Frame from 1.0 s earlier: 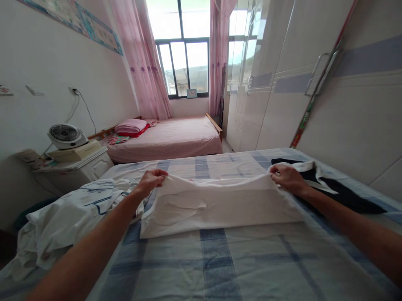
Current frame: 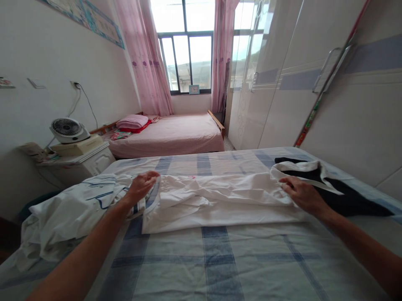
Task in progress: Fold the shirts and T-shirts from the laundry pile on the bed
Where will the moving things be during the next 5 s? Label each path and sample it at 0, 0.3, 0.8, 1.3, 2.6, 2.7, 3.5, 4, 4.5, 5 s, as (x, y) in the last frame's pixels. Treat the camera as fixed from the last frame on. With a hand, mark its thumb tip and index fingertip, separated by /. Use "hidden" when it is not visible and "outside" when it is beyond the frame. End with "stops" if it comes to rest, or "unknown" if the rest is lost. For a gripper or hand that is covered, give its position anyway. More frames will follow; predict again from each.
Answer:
white T-shirt with pink rainbow print: (223, 201) (222, 203) (210, 188) (212, 192) (213, 193) (213, 191) (212, 190) (217, 187) stops
left hand: (158, 179)/(161, 178) (171, 181)/(169, 180) (159, 169)/(157, 168) (175, 184)/(177, 180) (175, 184)/(175, 179) (175, 184)/(175, 179) (167, 194)/(170, 189) (170, 179)/(171, 184) (174, 173)/(174, 176) (175, 172)/(176, 175)
right hand: (285, 186)/(278, 183) (270, 182)/(259, 174) (263, 163)/(259, 160) (248, 163)/(252, 169) (253, 166)/(254, 164) (254, 167)/(254, 163) (264, 174)/(264, 176) (250, 146)/(248, 146) (247, 139)/(246, 140) (246, 146)/(246, 145)

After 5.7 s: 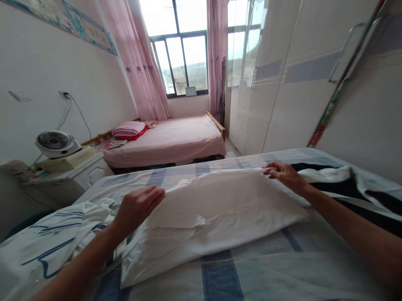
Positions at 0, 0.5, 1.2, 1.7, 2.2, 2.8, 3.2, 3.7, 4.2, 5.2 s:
white T-shirt with pink rainbow print: (214, 214) (214, 216) (215, 216) (216, 218) (218, 215) (212, 220) (217, 222) (220, 214) (211, 222) (214, 212)
left hand: (164, 193)/(164, 193) (158, 221)/(158, 222) (159, 195)/(158, 197) (155, 194)/(154, 197) (154, 193)/(155, 194) (160, 216)/(156, 219) (153, 241)/(153, 240) (153, 231)/(150, 234) (158, 234)/(161, 215) (167, 236)/(170, 218)
right hand: (267, 171)/(263, 169) (283, 191)/(275, 188) (259, 172)/(262, 176) (263, 171)/(266, 174) (259, 170)/(257, 165) (213, 192)/(211, 191) (186, 200)/(184, 193) (194, 197)/(191, 191) (223, 204)/(217, 193) (282, 195)/(277, 189)

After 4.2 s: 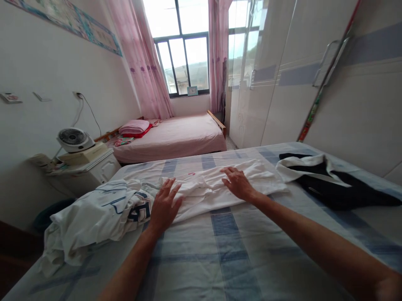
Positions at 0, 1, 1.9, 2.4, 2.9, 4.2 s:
white T-shirt with pink rainbow print: (217, 191) (218, 187) (222, 188) (219, 189) (220, 189) (252, 181)
left hand: (180, 197)/(181, 186) (186, 200)/(187, 189) (191, 205)/(192, 194) (165, 199)/(164, 206) (177, 192)/(172, 200) (227, 175)/(225, 170)
right hand: (225, 179)/(220, 173) (269, 175)/(266, 171) (269, 174)/(265, 166) (266, 178)/(266, 177) (266, 178)/(265, 175) (285, 166)/(281, 161)

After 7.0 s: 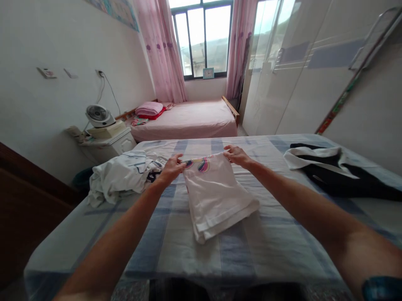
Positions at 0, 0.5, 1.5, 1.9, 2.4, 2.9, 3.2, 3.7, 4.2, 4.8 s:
white T-shirt with pink rainbow print: (217, 195) (215, 194) (216, 195) (215, 196) (216, 201) (218, 200) (217, 201) (219, 199) (217, 197) (227, 164)
left hand: (191, 164)/(187, 156) (212, 230)/(212, 218) (200, 226)/(208, 226) (205, 232)/(207, 235) (217, 195)/(206, 177) (212, 186)/(206, 175) (207, 180)/(198, 170) (192, 173)/(188, 169) (191, 169)/(189, 169) (209, 182)/(212, 180)
right hand: (224, 154)/(222, 152) (252, 209)/(248, 201) (254, 201)/(250, 203) (258, 209)/(258, 215) (205, 188)/(203, 171) (216, 181)/(218, 167) (207, 178)/(209, 167) (227, 164)/(224, 155) (222, 166)/(220, 165) (260, 167)/(256, 161)

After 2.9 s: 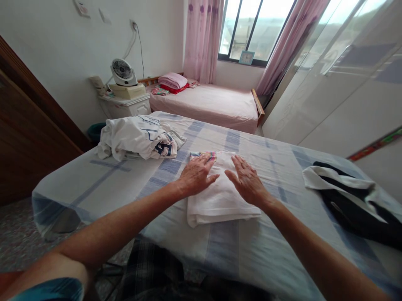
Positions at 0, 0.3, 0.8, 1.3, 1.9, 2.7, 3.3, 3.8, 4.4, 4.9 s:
white T-shirt with pink rainbow print: (220, 191) (217, 191) (220, 190) (219, 188) (244, 158) (233, 163) (322, 153) (335, 175) stops
left hand: (218, 175)/(215, 162) (213, 168)/(207, 155) (200, 156)/(197, 151) (202, 151)/(200, 151) (219, 169)/(223, 169) (232, 182)/(237, 180) (237, 206)/(247, 207) (236, 205)/(244, 205) (222, 178)/(224, 170) (197, 153)/(198, 149)
right hand: (224, 172)/(230, 159) (215, 166)/(219, 156) (239, 159)/(239, 149) (233, 159)/(231, 157) (279, 173)/(276, 166) (245, 175)/(240, 177) (345, 147)/(354, 135) outside (248, 175)/(248, 168) (245, 174)/(243, 168)

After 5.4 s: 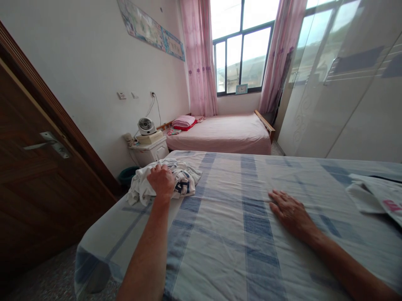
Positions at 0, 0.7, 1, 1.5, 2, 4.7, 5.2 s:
white T-shirt with blue bow print: (151, 181) (253, 214) (250, 213) (250, 206) (274, 187) (271, 223) (262, 221)
left hand: (167, 171)/(168, 171) (246, 203)/(247, 198) (231, 196)/(224, 191) (206, 171)/(207, 175) (180, 147)/(179, 150) (193, 217)/(194, 218) (211, 193)/(208, 185)
right hand: (272, 203)/(268, 195) (277, 209)/(269, 195) (277, 204)/(269, 200) (296, 190)/(293, 193) outside (390, 240)/(384, 239) (376, 263)/(376, 241)

